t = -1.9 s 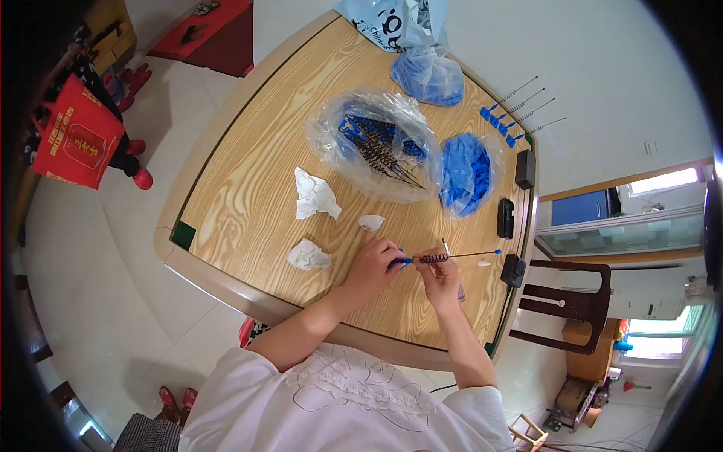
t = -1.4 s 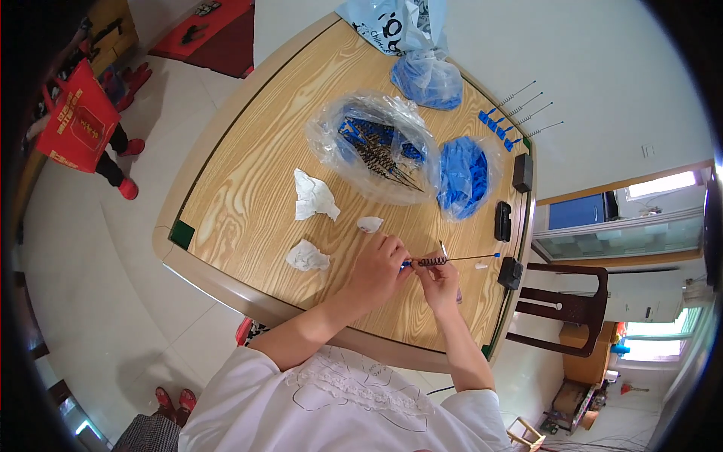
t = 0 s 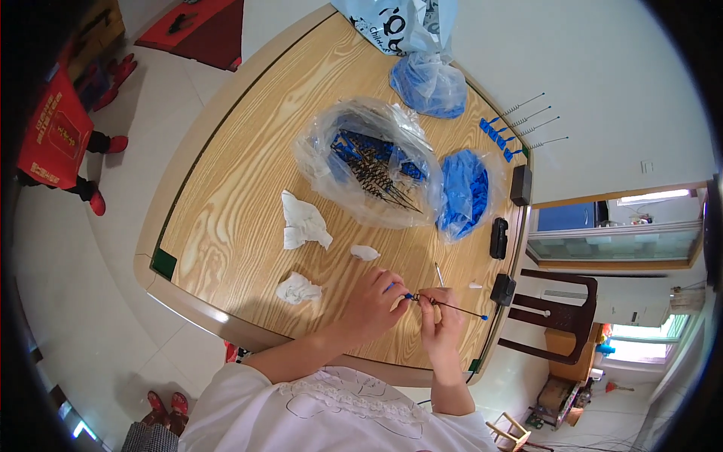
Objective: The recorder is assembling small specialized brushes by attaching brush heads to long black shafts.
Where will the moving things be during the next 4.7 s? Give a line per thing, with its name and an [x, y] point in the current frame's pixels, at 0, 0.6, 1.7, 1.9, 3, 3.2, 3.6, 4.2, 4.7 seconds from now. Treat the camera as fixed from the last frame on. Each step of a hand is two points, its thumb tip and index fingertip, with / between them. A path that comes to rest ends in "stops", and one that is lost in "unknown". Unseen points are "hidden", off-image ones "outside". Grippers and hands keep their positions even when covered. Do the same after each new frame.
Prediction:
black coiled shaft with blue head and tip: [432, 302] [430, 301] [433, 302] [432, 299] [433, 300] [431, 302] [428, 309] [423, 302] [387, 287]
crumpled white tissue: [303, 223] [303, 223] [303, 223] [303, 223] [303, 223] [303, 223] [306, 222] [441, 288] [397, 301]
left hand: [404, 301]/[403, 295] [405, 300]/[403, 295] [406, 301]/[408, 296] [406, 301]/[406, 296] [410, 304]/[417, 292] [411, 307]/[419, 295] [408, 310]/[416, 300] [406, 306]/[414, 296] [384, 291]/[387, 286]
right hand: [421, 300]/[425, 296] [419, 300]/[423, 294] [423, 299]/[424, 294] [422, 298]/[424, 293] [423, 303]/[426, 285] [450, 285]/[451, 259] [325, 237]/[309, 226] [444, 288]/[444, 273] [399, 297]/[409, 283]

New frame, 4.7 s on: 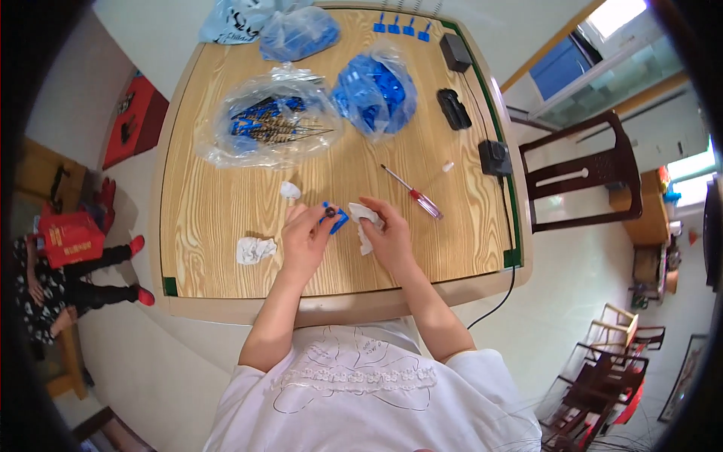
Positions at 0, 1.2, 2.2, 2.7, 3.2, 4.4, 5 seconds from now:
black coiled shaft with blue head and tip: [331, 212] [317, 213] [319, 213] [320, 211] [323, 212] [349, 213] [363, 216]
crumpled white tissue: [364, 224] [347, 224] [346, 232] [358, 227] [367, 238] [291, 186] [259, 186]
left hand: [332, 218]/[329, 211] [324, 218]/[324, 212] [329, 216]/[328, 211] [329, 216]/[328, 210] [331, 217]/[330, 211] [344, 224]/[340, 211] [353, 227]/[347, 209]
right hand: [363, 219]/[364, 200] [346, 225]/[341, 213] [346, 232]/[341, 221] [359, 231]/[354, 216] [371, 230]/[366, 216] [304, 179]/[297, 171] [366, 201]/[359, 191]

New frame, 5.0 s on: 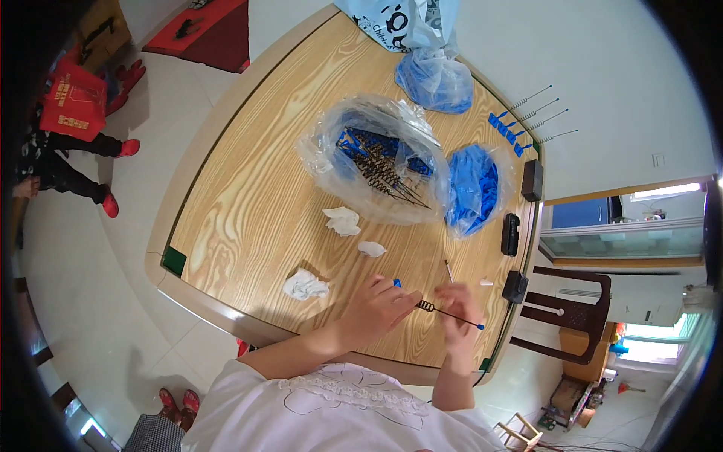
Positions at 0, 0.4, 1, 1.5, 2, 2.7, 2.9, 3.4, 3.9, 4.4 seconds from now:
left hand: [411, 308]/[419, 295] [409, 312]/[418, 298] [409, 318]/[416, 301] [406, 322]/[412, 311] stops
right hand: [439, 299]/[439, 289] [417, 312]/[425, 303] [421, 309]/[432, 304] [461, 323]/[433, 328] [455, 321]/[431, 328] unknown

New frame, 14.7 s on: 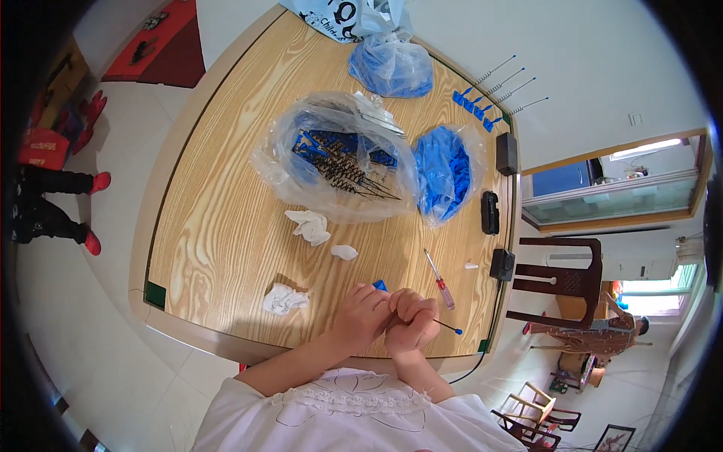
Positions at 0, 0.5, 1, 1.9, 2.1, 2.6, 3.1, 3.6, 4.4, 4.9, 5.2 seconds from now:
small white glue bottle: [345, 252] [345, 252] [345, 252] [345, 252] [345, 252] [346, 250] [456, 222] [463, 239] stops
left hand: [391, 317]/[391, 306] [391, 319]/[391, 306] [390, 319]/[392, 307] [392, 320]/[391, 308] [394, 312]/[397, 301] [399, 312]/[407, 297] [398, 310]/[405, 296] [399, 312]/[406, 299] [395, 319]/[395, 311] stops

